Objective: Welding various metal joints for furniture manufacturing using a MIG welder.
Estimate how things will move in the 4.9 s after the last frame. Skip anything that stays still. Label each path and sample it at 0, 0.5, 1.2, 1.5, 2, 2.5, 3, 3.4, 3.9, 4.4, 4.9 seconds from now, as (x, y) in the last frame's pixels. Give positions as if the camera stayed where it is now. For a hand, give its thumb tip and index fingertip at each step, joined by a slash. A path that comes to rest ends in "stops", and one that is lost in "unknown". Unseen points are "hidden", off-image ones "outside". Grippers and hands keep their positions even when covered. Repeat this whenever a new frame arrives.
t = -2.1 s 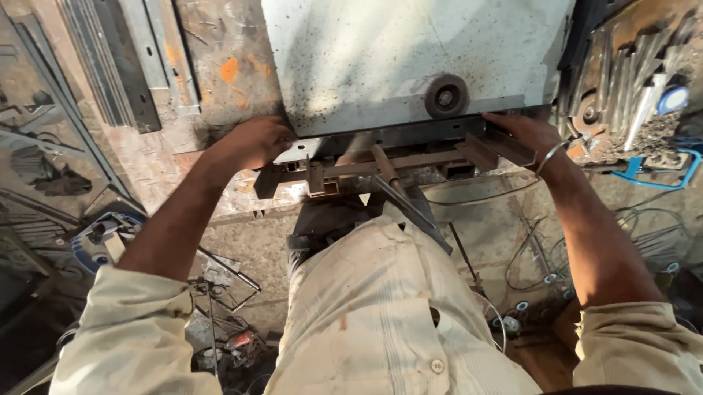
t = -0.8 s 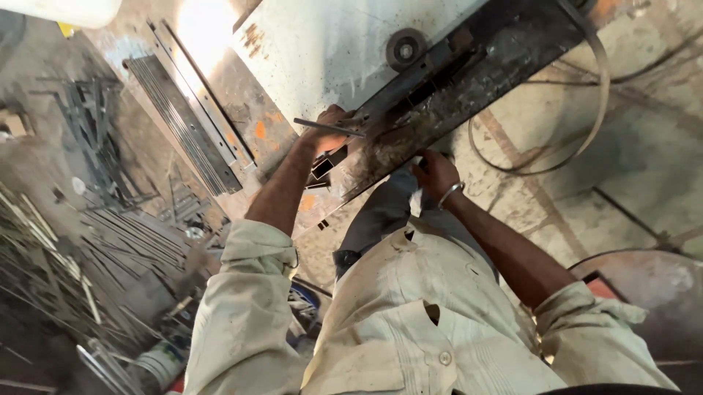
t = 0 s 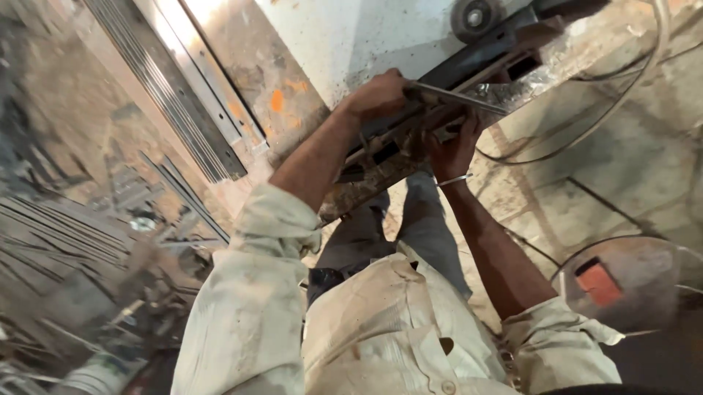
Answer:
T-handle clamp screw: (448, 97) (470, 78) stops
dark steel angle strip with holes: (456, 72) (479, 64) (473, 65) (475, 64) (470, 62) (475, 48) (466, 39) (445, 45) (421, 69) (450, 61) (450, 61)
left hand: (404, 100)/(415, 90) (427, 101)/(424, 94) (421, 104)/(419, 104) (420, 101)/(421, 100) (418, 91)/(420, 89) (404, 54)/(404, 47) (418, 56)/(419, 38) (431, 67)/(436, 43) (429, 131)/(415, 108) (447, 54)/(416, 38) (441, 27)/outside
right hand: (424, 129)/(466, 102) (418, 119)/(445, 94) (409, 115)/(451, 82) (418, 123)/(459, 92) (419, 191)/(426, 155) (482, 115)/(460, 74) (458, 90)/(480, 63) (438, 98)/(468, 66) (449, 80)/(442, 76) (464, 63)/(440, 70) (472, 51)/(458, 65)

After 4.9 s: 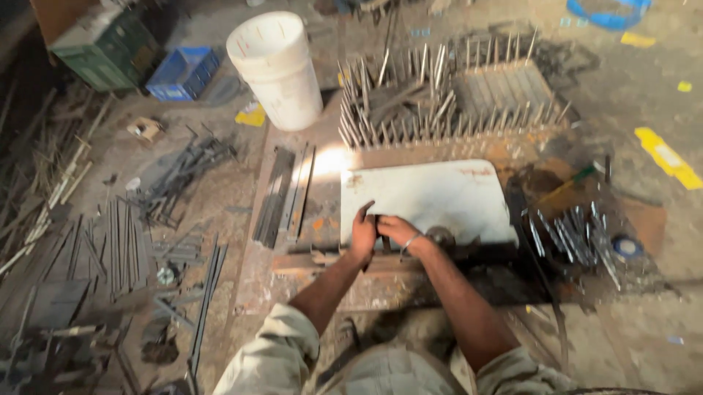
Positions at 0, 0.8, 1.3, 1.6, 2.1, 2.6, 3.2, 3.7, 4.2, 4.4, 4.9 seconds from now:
metal C-clamp: hidden hidden hidden hidden hidden hidden (550, 237) (475, 233) (469, 243) (475, 265) (470, 272)
left hand: (371, 216)/(374, 202) (381, 215)/(383, 204) (299, 266)/(296, 274) (335, 304)/(325, 315) (377, 298)/(372, 301) (433, 310)/(426, 308) (476, 254)/(462, 236) (467, 262)/(448, 245) (470, 253)/(461, 243) (470, 252)/(460, 245) (475, 249)/(462, 244)
right hand: (374, 226)/(369, 231) (386, 232)/(384, 230) (464, 371)/(468, 376) outside (550, 292)/(563, 292) (588, 286)/(600, 284) (557, 235)/(564, 230) (478, 236)/(484, 231) (470, 245)/(468, 237) (487, 272)/(491, 273) (475, 291)/(475, 275)

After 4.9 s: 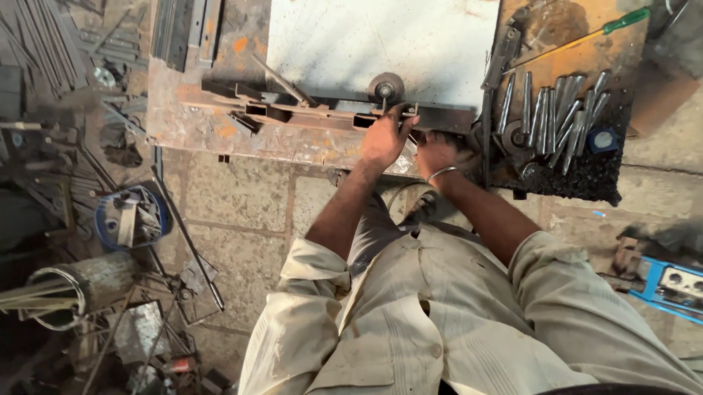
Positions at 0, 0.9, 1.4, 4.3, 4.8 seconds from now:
MIG welding torch: (503, 53) (503, 53) (503, 53) hidden (597, 142)
metal C-clamp: (417, 136) (412, 107) hidden (473, 134) (473, 134)
left hand: (416, 117)/(406, 104) (411, 122)/(404, 103) (416, 124)/(404, 98) (400, 196)/(409, 183) (397, 118)/(372, 91)
right hand: (415, 159)/(423, 140) (411, 110)/(423, 92) (414, 136)/(417, 96) outside (547, 158)/(542, 164)

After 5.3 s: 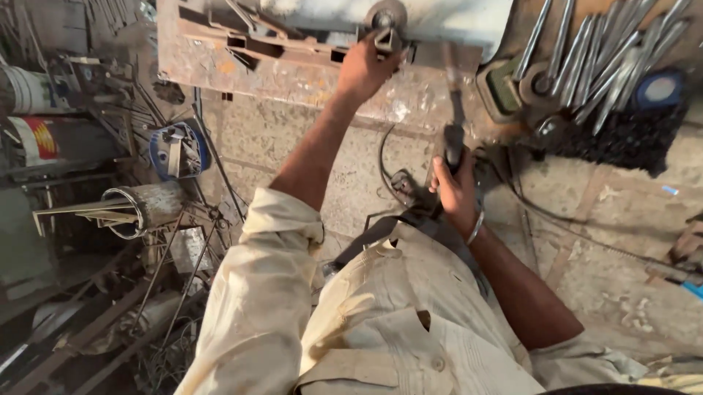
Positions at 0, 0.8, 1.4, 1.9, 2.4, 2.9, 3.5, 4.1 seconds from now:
MIG welding torch: (453, 143) (414, 144) (405, 143) (403, 145) (408, 144) (405, 140) (402, 139) (399, 138)
left hand: (404, 52)/(392, 31) (405, 55)/(391, 53) (406, 55)/(387, 58) (404, 57)/(388, 53) (400, 54)/(388, 42) (399, 55)/(387, 48) (401, 56)/(385, 52) (402, 55)/(382, 31)
right hand: (439, 159)/(444, 148) (409, 141)/(405, 152) (400, 140)/(399, 153) (398, 141)/(397, 156) (404, 142)/(402, 154) (402, 139)/(398, 150) stops

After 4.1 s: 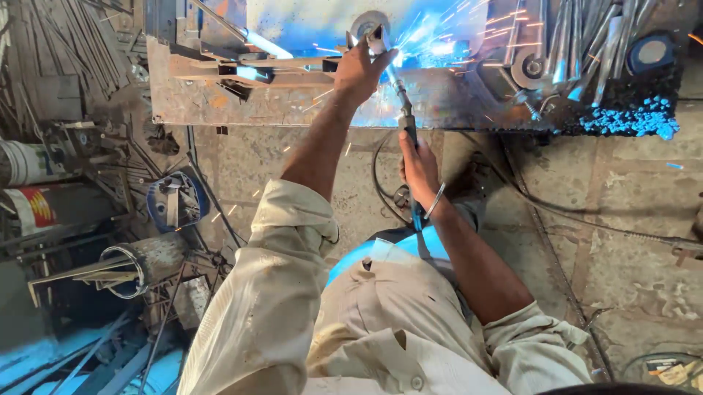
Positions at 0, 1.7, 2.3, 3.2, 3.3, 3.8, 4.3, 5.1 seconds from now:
MIG welding torch: (408, 128) hidden outside outside outside outside outside outside
left hand: (396, 53)/(372, 35) (371, 181)/(363, 169) (413, 132)/(404, 125) (417, 145)/(409, 137) (417, 149)/(409, 142) (419, 151)/(410, 145) (422, 156)/(415, 150) (418, 167)/(412, 161)

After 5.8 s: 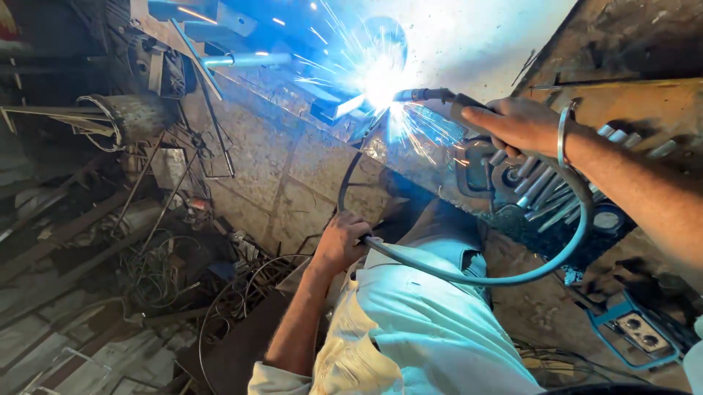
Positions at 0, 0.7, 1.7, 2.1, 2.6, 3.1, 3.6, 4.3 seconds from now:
MIG welding torch: (472, 113) (470, 131) (454, 168) (449, 172) (444, 180) (438, 184) (435, 186) (427, 182)
left hand: (370, 243)/(366, 237) (361, 245)/(356, 239) (320, 231)/(311, 228) (313, 224)/(305, 223) (313, 229)/(304, 228) (312, 237)/(302, 234) (310, 240)/(300, 236) (309, 241)/(299, 237)
right hand: (469, 118)/(498, 141) (465, 135)/(491, 163) (453, 165)/(454, 178) (450, 171)/(449, 182) (445, 177)/(445, 190) (438, 182)/(438, 193) (435, 181)/(436, 195) (429, 180)/(428, 193)

